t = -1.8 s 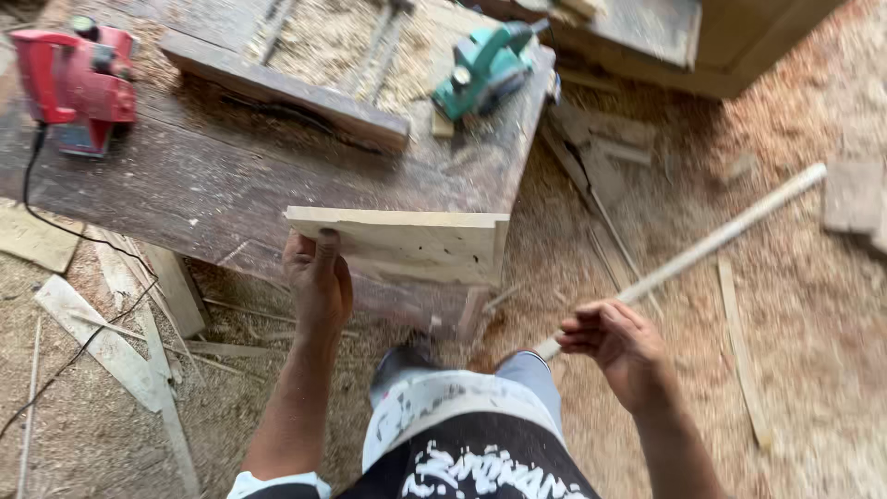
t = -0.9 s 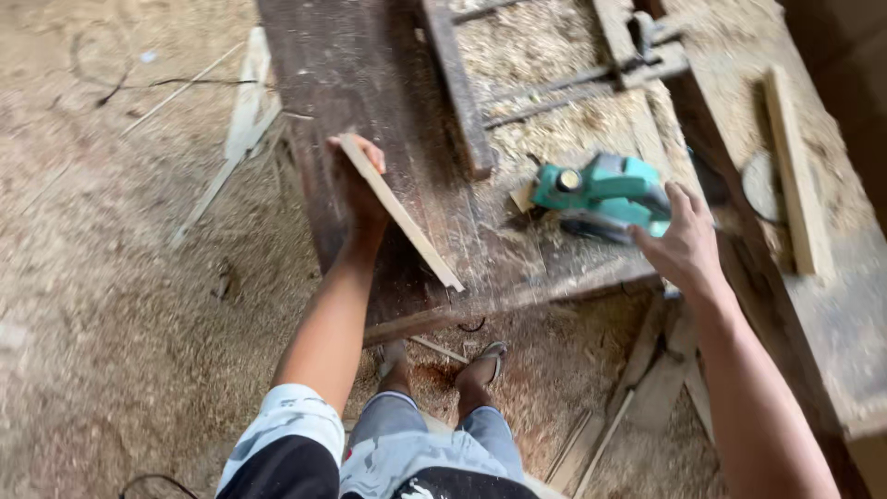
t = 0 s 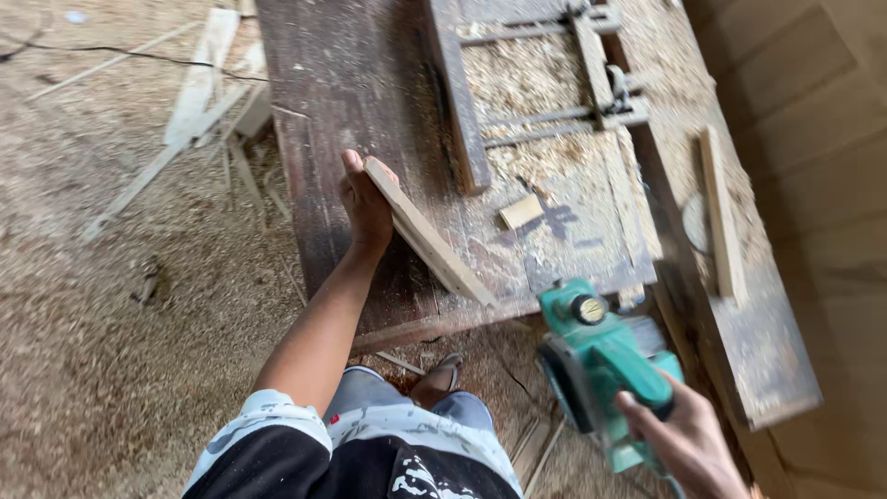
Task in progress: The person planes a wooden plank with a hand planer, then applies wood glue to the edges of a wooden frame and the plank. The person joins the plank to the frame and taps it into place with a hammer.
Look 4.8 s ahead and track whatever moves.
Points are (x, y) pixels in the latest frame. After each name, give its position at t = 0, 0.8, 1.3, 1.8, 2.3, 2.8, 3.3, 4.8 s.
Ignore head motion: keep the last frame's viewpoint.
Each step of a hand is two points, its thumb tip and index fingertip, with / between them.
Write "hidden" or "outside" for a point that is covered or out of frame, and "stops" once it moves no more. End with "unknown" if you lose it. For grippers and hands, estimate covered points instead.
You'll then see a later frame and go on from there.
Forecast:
pale wooden plank with dark specks: (427, 240) (440, 239) (431, 234) (412, 266) (349, 298) (415, 253) (391, 252) (365, 261)
green electric hand planer: (610, 374) (585, 358) (529, 305) (349, 143) (612, 243) (671, 389) (637, 417) (301, 201)
left hand: (347, 161)/(388, 188) (366, 162)/(403, 188) (366, 169)/(403, 198) (368, 177)/(403, 195) (282, 314)/(298, 281) (351, 247)/(370, 250) (349, 222)/(349, 212) (368, 239)/(367, 216)
right hand: (620, 399)/(629, 396) (644, 419)/(653, 388) (585, 362)/(599, 338) (393, 156)/(420, 157) (669, 234)/(671, 265) (707, 395)/(714, 395) (714, 450)/(718, 438) (407, 202)/(440, 218)

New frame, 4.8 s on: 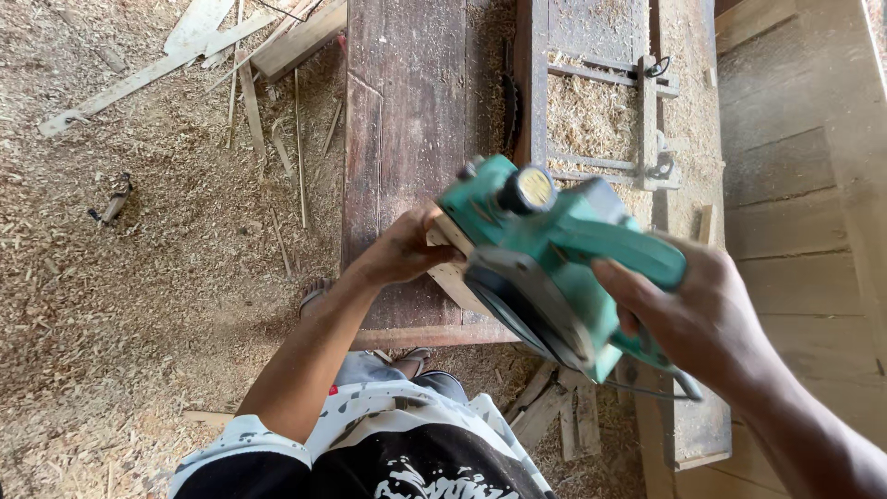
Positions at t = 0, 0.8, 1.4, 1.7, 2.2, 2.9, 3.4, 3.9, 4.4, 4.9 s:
pale wooden plank with dark specks: (452, 274) (438, 278) (439, 297) (427, 303) (412, 296) (350, 303) (402, 330) (540, 309) (520, 304) (513, 295)
green electric hand planer: (554, 263) (693, 313) (633, 319) (632, 316) (633, 320) (675, 345) (675, 345) (675, 345) (618, 302) (676, 351)
left hand: (462, 255)/(463, 230) (395, 249)/(378, 237) (395, 262)/(358, 263) (378, 267)/(342, 270) (345, 274)/(314, 259) (256, 328)/(236, 314) (319, 356)/(327, 329) (475, 251)/(494, 245) (448, 236)/(474, 256) (433, 230)/(454, 250)
right hand: (594, 267)/(606, 284) (676, 307)/(680, 307) (625, 313)/(628, 308) (623, 309)/(622, 298) (624, 305)/(623, 299) (638, 294)/(636, 272) (503, 381)/(484, 358) (559, 337)/(564, 337) (625, 316)/(634, 293) (690, 348)/(686, 339)

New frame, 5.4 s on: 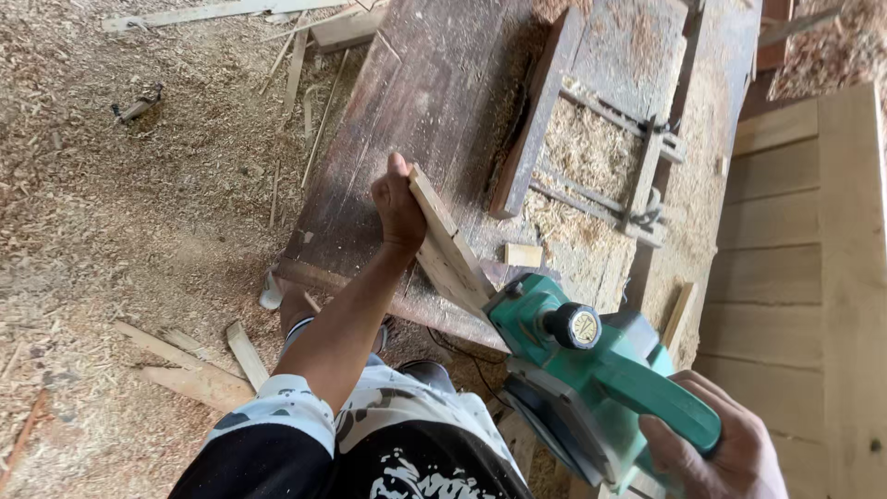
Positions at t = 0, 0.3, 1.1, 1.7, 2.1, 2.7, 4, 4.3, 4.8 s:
pale wooden plank with dark specks: (450, 252) (447, 248) (462, 253) (463, 250) (443, 255) (379, 245) (414, 248) (407, 242) (370, 257)
green electric hand planer: (589, 381) (558, 331) (544, 159) (598, 379) (531, 263) (635, 261) (596, 384) (564, 361) (407, 225)
left hand: (388, 159)/(410, 186) (392, 161)/(415, 197) (399, 160)/(414, 185) (403, 155)/(423, 192) (408, 154)/(429, 194) (342, 196)/(352, 181) (382, 227)/(385, 197) (381, 223)/(385, 199) (390, 224)/(398, 194)
right hand: (642, 413)/(646, 402) (608, 362)/(618, 362) (594, 155)/(598, 173) (655, 416)/(658, 409) (576, 275)/(587, 290) (688, 241)/(675, 256) (642, 429)/(652, 405) (610, 395)/(623, 384) (442, 235)/(470, 231)

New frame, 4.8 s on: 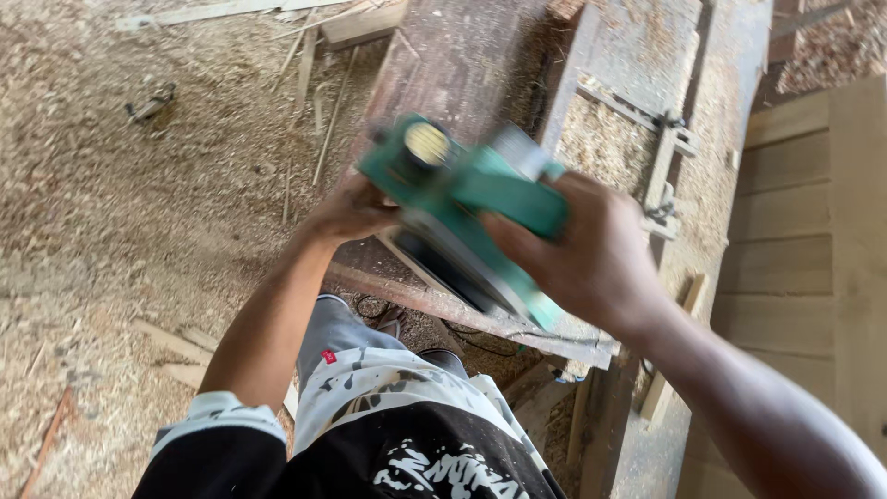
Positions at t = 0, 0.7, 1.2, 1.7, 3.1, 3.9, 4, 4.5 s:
pale wooden plank with dark specks: (402, 249) (268, 250) (174, 231) (109, 147) outside outside outside outside
green electric hand planer: (468, 215) (614, 316) (579, 303) hidden hidden hidden hidden hidden
left hand: (421, 217)/(428, 188) (183, 269)/(175, 266) (206, 276)/(206, 285) (122, 236)/(110, 216) outside outside outside outside
right hand: (490, 226)/(513, 221) (630, 333)/(634, 317) (598, 303)/(614, 287) (193, 156)/(194, 161) outside outside outside outside

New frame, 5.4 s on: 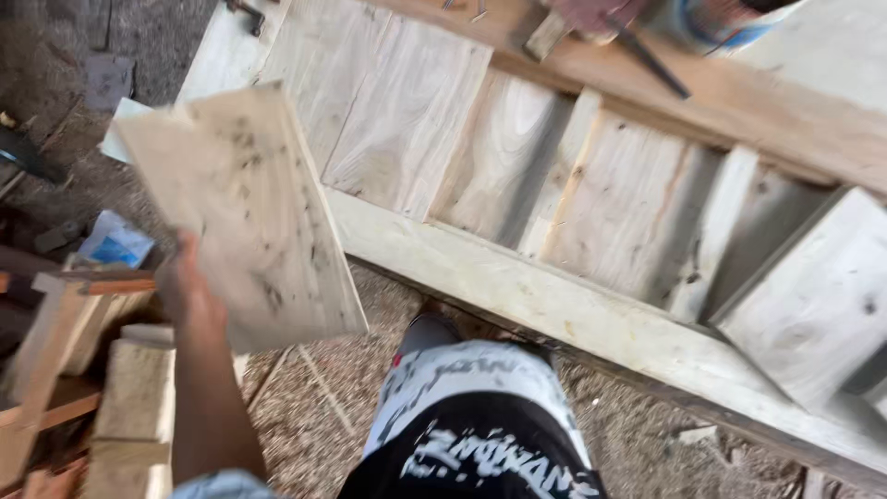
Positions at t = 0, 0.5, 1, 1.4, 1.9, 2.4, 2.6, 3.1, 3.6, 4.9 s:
pale wooden plank with dark specks: (249, 215) (241, 124) (235, 204) (237, 195) (234, 183) (266, 141) stops
square-handled scoop of pink glue: (589, 11) (589, 11) (589, 11) (589, 11) (589, 11) (589, 11) (589, 11) (589, 11) outside outside
thin dark glue spreader blade: (649, 60) (649, 60) (649, 60) (642, 54) (653, 35) (653, 15) (655, 11) (664, 14) (633, 20) (651, 9)
left hand: (192, 236)/(193, 243) (193, 113)/(196, 126) (195, 215)/(211, 219) (186, 201)/(202, 213) (176, 197)/(198, 209) (210, 156)/(212, 154) (412, 161)/(417, 144) (589, 269)/(621, 250) (547, 65)/(537, 31) (523, 17)/outside
right hand: (555, 398)/(551, 406) (630, 394)/(611, 395) (681, 106)/(685, 92) (665, 75)/(664, 79) (671, 61)/(669, 46) (666, 37)/(664, 15) (669, 29)/(667, 9) (669, 24)/(664, 13) (644, 30)/(634, 16) outside

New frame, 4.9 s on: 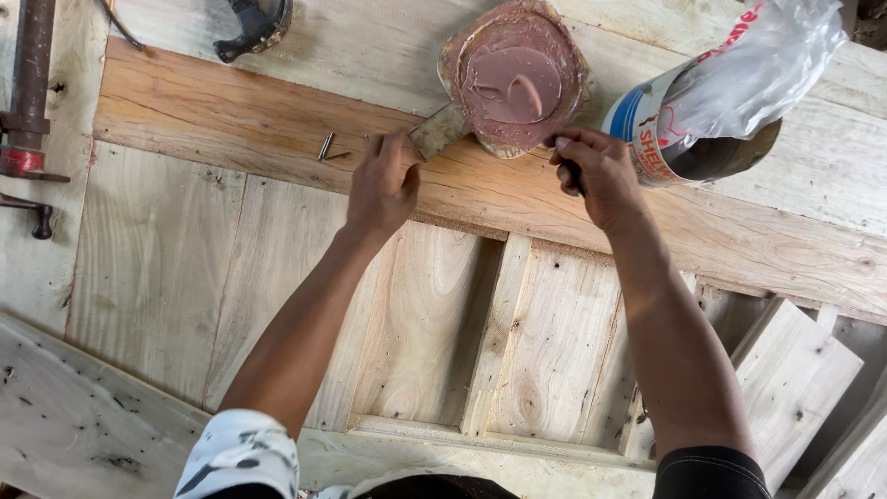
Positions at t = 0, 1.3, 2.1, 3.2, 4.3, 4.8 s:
square-handled scoop of pink glue: (514, 78) (508, 104) stops
thin dark glue spreader blade: (565, 164) (480, 217) (450, 231) (470, 238) (490, 240) (461, 239)
left hand: (414, 168)/(405, 132) (346, 232)/(345, 229) stops
right hand: (560, 146)/(550, 143) (501, 229)/(492, 215) (472, 243)/(451, 228) (498, 246)/(480, 239) (512, 255)/(494, 245) (482, 251)/(461, 236)

